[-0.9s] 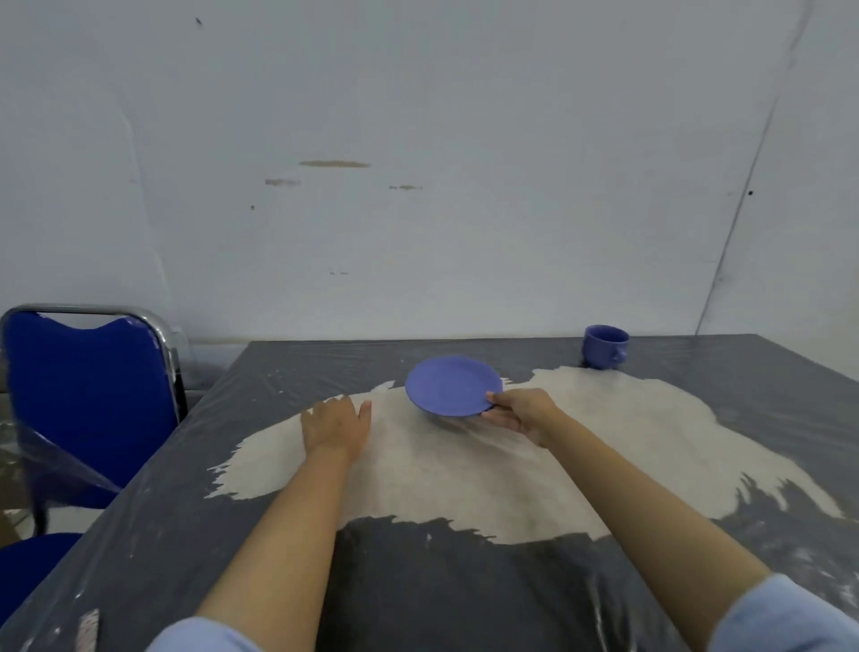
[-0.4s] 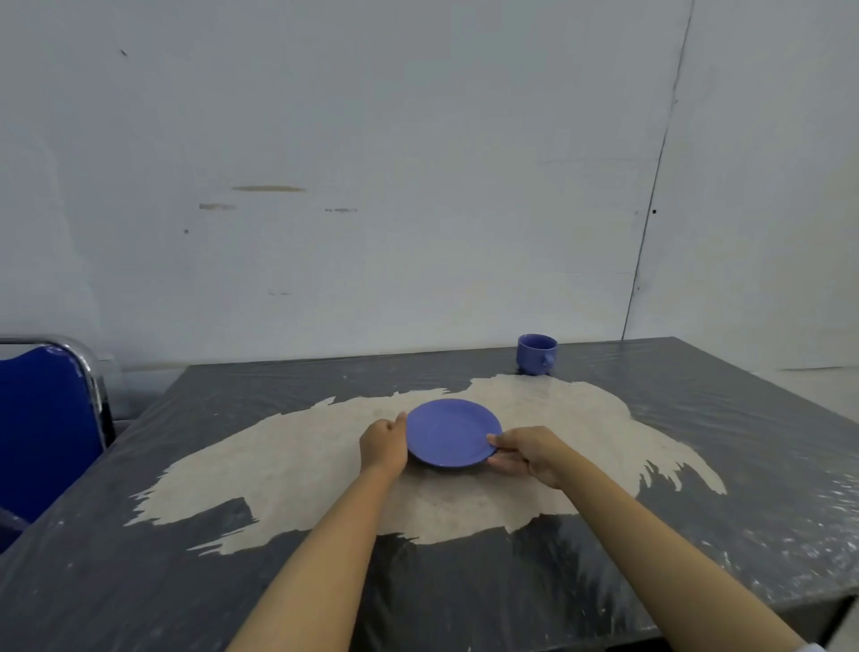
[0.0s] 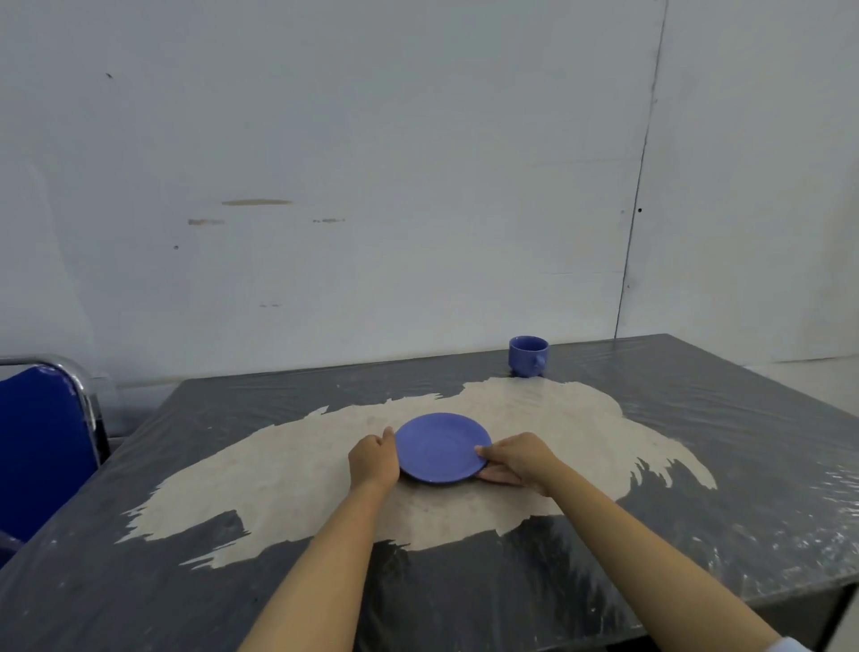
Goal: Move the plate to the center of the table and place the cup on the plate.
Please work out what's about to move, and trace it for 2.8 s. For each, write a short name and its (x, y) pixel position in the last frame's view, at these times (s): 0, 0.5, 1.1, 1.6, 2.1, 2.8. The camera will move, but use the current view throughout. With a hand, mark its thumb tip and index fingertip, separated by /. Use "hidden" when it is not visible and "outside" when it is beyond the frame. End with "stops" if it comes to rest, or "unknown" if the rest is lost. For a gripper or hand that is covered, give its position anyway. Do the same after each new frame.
blue cup: (528, 356) (528, 356) (528, 356) (532, 358) (537, 363) (443, 424)
left hand: (384, 428)/(387, 458) (475, 395)/(474, 401) (542, 416)/(527, 409) (540, 413)/(530, 414) (520, 388)/(521, 392) (375, 415)/(384, 418)
right hand: (475, 448)/(481, 461) (566, 409)/(563, 420) (541, 362)/(545, 369) (539, 357)/(533, 373) (559, 361)/(551, 376) (471, 417)/(462, 432)

